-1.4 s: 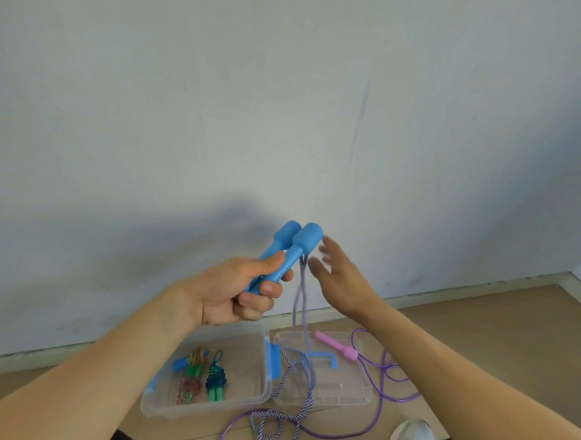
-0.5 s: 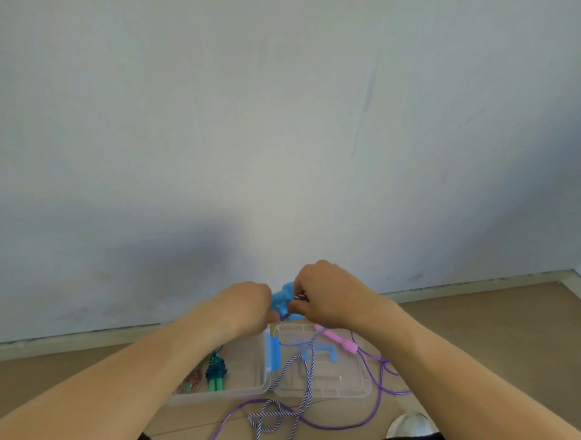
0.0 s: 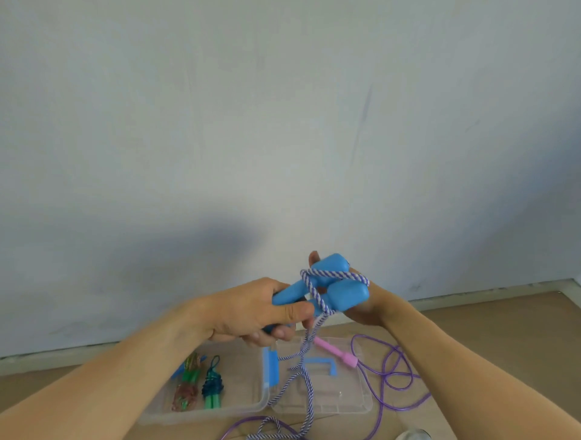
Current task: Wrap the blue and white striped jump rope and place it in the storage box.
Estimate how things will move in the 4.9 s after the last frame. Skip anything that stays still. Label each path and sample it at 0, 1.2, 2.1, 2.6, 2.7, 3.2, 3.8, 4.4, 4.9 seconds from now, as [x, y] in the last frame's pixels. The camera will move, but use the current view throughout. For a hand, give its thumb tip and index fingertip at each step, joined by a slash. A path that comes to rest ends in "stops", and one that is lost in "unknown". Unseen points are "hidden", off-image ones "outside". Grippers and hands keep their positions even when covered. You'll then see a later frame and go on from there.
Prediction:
blue and white striped jump rope: [313, 292] [272, 248] [331, 340] [301, 270] [297, 272] [265, 254] [304, 333] [294, 335] [244, 308]
left hand: [315, 309]/[310, 328] [276, 258]/[258, 271] [340, 331]/[315, 364] [293, 249]/[293, 303] [292, 251]/[290, 304] [272, 247]/[252, 266] [316, 345]/[278, 345] [294, 346]/[269, 346] [230, 316]/[221, 325]
right hand: [310, 278]/[311, 277] [294, 268]/[290, 294] [297, 301]/[319, 321] [299, 285]/[300, 287] [296, 279]/[292, 290] [284, 280]/[275, 303] [306, 286]/[320, 308] [306, 292]/[335, 315] [373, 277]/[391, 305]

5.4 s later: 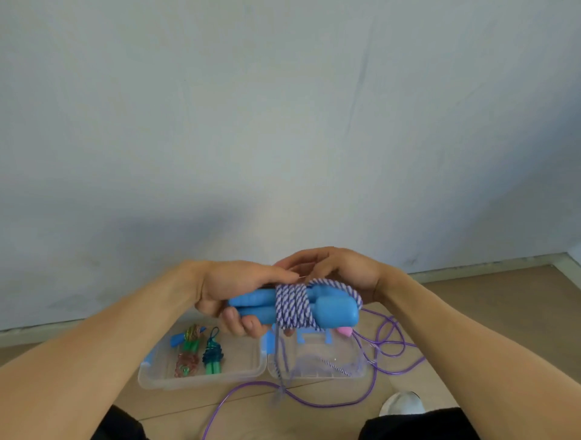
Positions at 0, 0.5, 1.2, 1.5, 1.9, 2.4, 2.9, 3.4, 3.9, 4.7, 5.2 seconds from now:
blue and white striped jump rope: [296, 307] [286, 242] [258, 222] [270, 283] [299, 331] [309, 285] [278, 255] [269, 265] [251, 227] [281, 315] [300, 298]
left hand: [302, 279]/[285, 334] [276, 224]/[280, 258] [243, 200]/[248, 238] [271, 226]/[259, 287] [311, 321]/[279, 335] [307, 269]/[328, 294] [276, 242]/[274, 264] [267, 248]/[259, 277] [247, 222]/[248, 240] [280, 242]/[268, 324] [316, 276]/[297, 316]
right hand: [306, 283]/[281, 276] [287, 256]/[285, 255] [264, 235]/[264, 265] [263, 240]/[281, 271] [302, 240]/[306, 254] [304, 281]/[278, 268] [276, 273]/[273, 277] [277, 287]/[302, 292] [291, 253]/[317, 268] [270, 297]/[277, 279] [289, 251]/[301, 265]

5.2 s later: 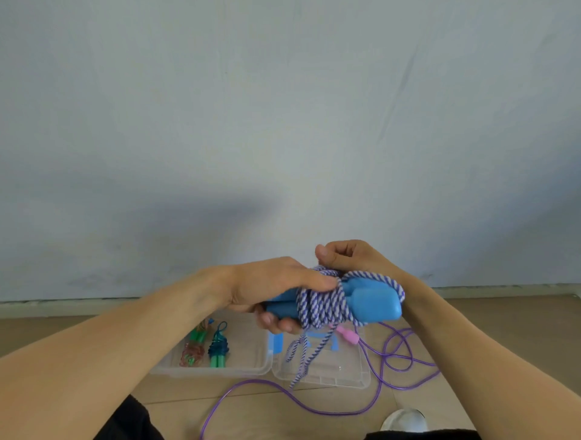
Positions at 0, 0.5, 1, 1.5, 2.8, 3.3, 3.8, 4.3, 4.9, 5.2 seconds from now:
blue and white striped jump rope: [322, 304] [311, 256] [298, 241] [298, 241] [310, 324] [309, 256] [306, 264] [302, 248] [308, 263] [310, 299]
left hand: [341, 283]/[319, 321] [311, 244]/[316, 274] [292, 229]/[290, 255] [294, 226]/[287, 239] [331, 308]/[302, 311] [314, 229]/[303, 278] [310, 237]/[296, 280] [298, 223]/[302, 254] [313, 258]/[297, 250] [320, 319]/[303, 291]
right hand: [314, 254]/[325, 270] [315, 265]/[326, 269] [311, 251]/[306, 277] [305, 259]/[304, 283] [335, 279]/[367, 296] [330, 269]/[312, 245] [337, 265]/[335, 273] [318, 251]/[314, 272] [315, 257]/[312, 278] [329, 249]/[339, 264]

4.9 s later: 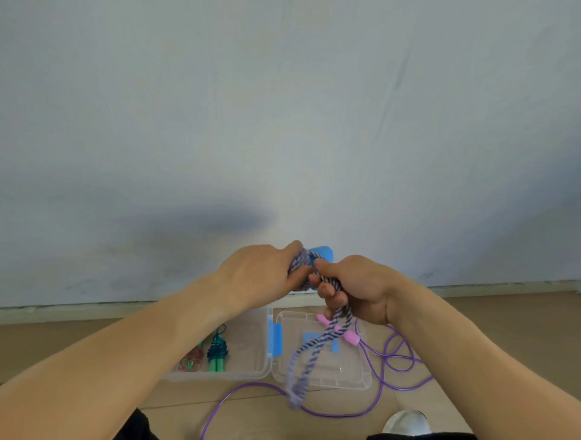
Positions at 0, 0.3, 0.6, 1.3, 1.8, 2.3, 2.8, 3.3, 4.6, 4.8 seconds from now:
blue and white striped jump rope: [304, 266] [307, 303] [313, 303] [311, 284] [304, 284] [301, 288] [293, 239] [307, 244] [283, 258] [288, 254]
left hand: [310, 260]/[294, 253] [317, 323]/[300, 295] [328, 313]/[312, 305] [325, 268]/[303, 301] [317, 265]/[292, 304] [313, 270]/[299, 295] [296, 221]/[290, 244] [313, 262]/[298, 217] [308, 254]/[297, 240] [311, 245]/[308, 239]
right hand: [311, 260]/[309, 282] [326, 251]/[336, 268] [365, 245]/[362, 253] [336, 275]/[304, 246] [335, 272]/[312, 252] [323, 261]/[314, 260] [316, 250]/[306, 265] [315, 224]/[320, 264] [331, 253]/[329, 249] [340, 228]/[343, 229]

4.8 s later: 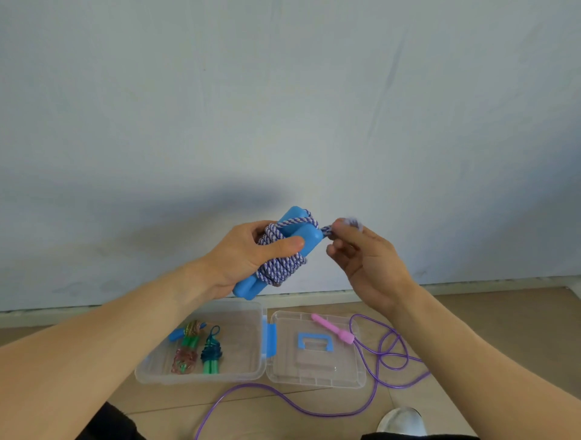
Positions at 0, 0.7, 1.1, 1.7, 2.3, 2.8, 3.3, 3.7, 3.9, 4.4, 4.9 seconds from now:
blue and white striped jump rope: [280, 254] [283, 258] [277, 257] [276, 260] [276, 264] [274, 256] [275, 271] [284, 274] [295, 282] [265, 315] [291, 306]
left hand: [302, 244]/[300, 238] [305, 244]/[305, 237] [298, 225]/[308, 245] [299, 224]/[312, 248] [299, 239]/[297, 253] [305, 262]/[288, 247] [303, 274]/[290, 264] [316, 291]/[300, 261] [316, 309]/[318, 277] [318, 282]/[308, 295] [303, 299]/[315, 303]
right hand: [332, 228]/[335, 228] [335, 219]/[322, 215] [320, 225]/[310, 214] [319, 223]/[304, 220] [311, 234]/[310, 231] [314, 238]/[314, 212] [311, 238]/[305, 238] [345, 218]/[339, 221] [311, 230]/[308, 230] [303, 266]/[302, 252] [302, 259]/[310, 265]

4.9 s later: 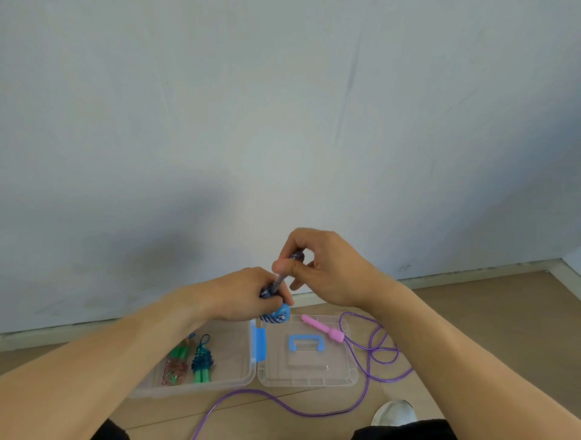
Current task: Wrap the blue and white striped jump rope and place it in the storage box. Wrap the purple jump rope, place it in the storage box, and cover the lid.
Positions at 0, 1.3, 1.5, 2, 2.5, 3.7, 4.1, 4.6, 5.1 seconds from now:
blue and white striped jump rope: [274, 308] [215, 356] [230, 372] [222, 357] stops
purple jump rope with pink handles: [365, 362] [365, 362] [365, 362] [360, 369] [341, 349] [280, 359] [272, 327] [280, 300] [294, 279]
left hand: [282, 301]/[293, 304] [217, 315]/[206, 322] [237, 339]/[238, 350] [299, 409]/[294, 386] [292, 399]/[284, 418] [274, 282]/[283, 297] [268, 274]/[276, 276] [274, 285]/[280, 285] [273, 290]/[268, 296]
right hand: [274, 262]/[282, 267] [241, 322]/[241, 322] [301, 342]/[301, 344] [313, 422]/[316, 430] [345, 340]/[346, 322] [287, 328]/[247, 323] [279, 274]/[263, 265] [266, 290]/[266, 279] [304, 240]/[310, 259]

